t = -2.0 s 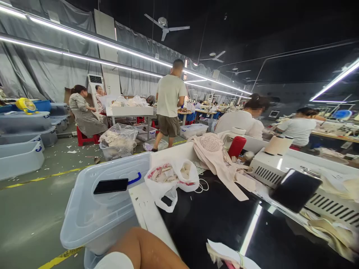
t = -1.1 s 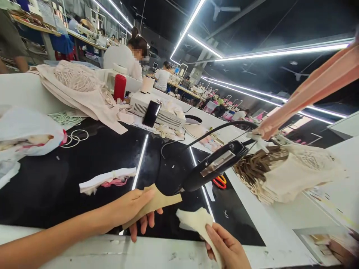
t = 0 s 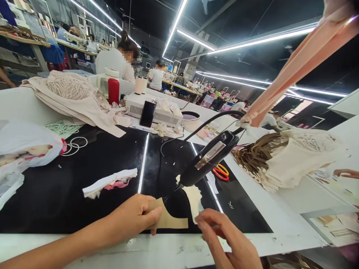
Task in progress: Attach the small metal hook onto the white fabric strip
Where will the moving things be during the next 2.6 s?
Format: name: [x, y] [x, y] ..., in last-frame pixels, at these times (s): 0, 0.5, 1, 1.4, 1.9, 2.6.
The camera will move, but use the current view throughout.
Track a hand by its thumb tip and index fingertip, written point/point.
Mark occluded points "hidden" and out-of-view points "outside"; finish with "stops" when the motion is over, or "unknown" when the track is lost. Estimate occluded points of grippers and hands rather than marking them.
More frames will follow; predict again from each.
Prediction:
tan T-shaped pattern piece: [165, 217] [146, 202] [108, 183] [117, 153] [122, 151] [118, 150]
white fabric bundle with label: [110, 183] [110, 183] [110, 183] [110, 183] [110, 183] [118, 179]
left hand: [163, 208]/[150, 237] [155, 206]/[126, 218] [114, 170]/[109, 194] [117, 144]/[115, 158] [110, 153]/[116, 153] [118, 181]/[118, 179]

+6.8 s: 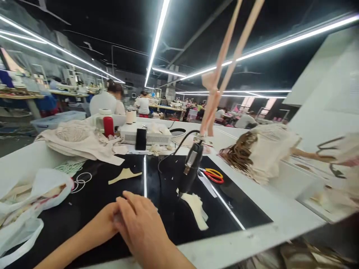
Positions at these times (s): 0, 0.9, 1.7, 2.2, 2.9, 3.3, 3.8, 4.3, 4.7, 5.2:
white fabric bundle with label: [140, 211] [133, 195] [131, 195] [131, 199] [133, 199] [134, 198] [131, 211] [134, 219] [131, 207] [132, 199]
pale green rubber band: hidden [135, 198] [129, 202] [131, 204] [132, 204] [133, 202] [127, 214] [132, 212] [132, 202] [133, 198]
right hand: [116, 225]/[114, 205] [136, 200]/[134, 191] [141, 202]/[134, 200] [140, 204]/[134, 202] [140, 202]/[136, 204] [136, 197]/[139, 207] [140, 193]/[145, 204] [137, 203]/[142, 213] [135, 200]/[138, 210] [139, 193]/[141, 203]

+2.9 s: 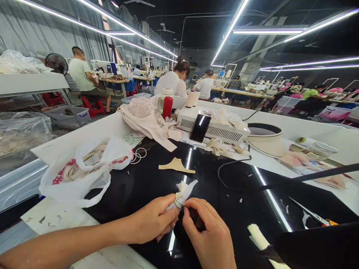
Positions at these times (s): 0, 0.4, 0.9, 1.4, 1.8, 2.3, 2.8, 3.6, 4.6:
white fabric bundle with label: [180, 198] [182, 200] [177, 216] [180, 236] [178, 213] [180, 201] [178, 199] [176, 206] [179, 199]
pale green rubber band: [178, 204] [181, 205] [172, 216] [179, 222] [181, 207] [181, 199] [180, 196] [181, 202] [181, 199]
left hand: [185, 209]/[177, 218] [186, 213]/[186, 203] [171, 219]/[179, 215] [172, 223]/[173, 227] [180, 206]/[181, 202] [182, 203]/[185, 190] [182, 198]/[179, 187] [184, 203]/[180, 205] [178, 204]/[174, 200]
right hand: [188, 208]/[183, 206] [186, 202]/[186, 214] [191, 200]/[195, 215] [187, 215]/[191, 230] [186, 211]/[185, 221] [190, 200]/[189, 210] [190, 202]/[186, 209] [189, 216]/[178, 209] [187, 209]/[184, 203]

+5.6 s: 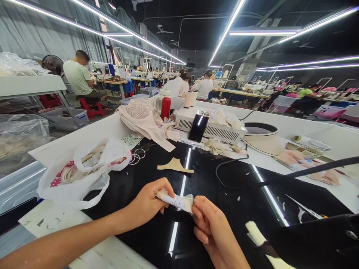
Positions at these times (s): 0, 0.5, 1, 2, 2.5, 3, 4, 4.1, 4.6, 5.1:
white fabric bundle with label: [177, 202] [181, 200] [178, 205] [176, 202] [172, 189] [173, 186] [175, 187] [175, 189] [176, 193] [177, 195]
pale green rubber band: [188, 203] [189, 199] [187, 201] [186, 203] [190, 190] [194, 178] hidden hidden hidden hidden
left hand: [167, 201]/[171, 199] [179, 214]/[178, 198] [180, 220]/[178, 208] [177, 200]/[174, 195] [175, 187]/[172, 184] [176, 186]/[172, 182] [177, 197]/[178, 183] [178, 199]/[179, 186] [174, 182]/[179, 183] [173, 179]/[177, 183]

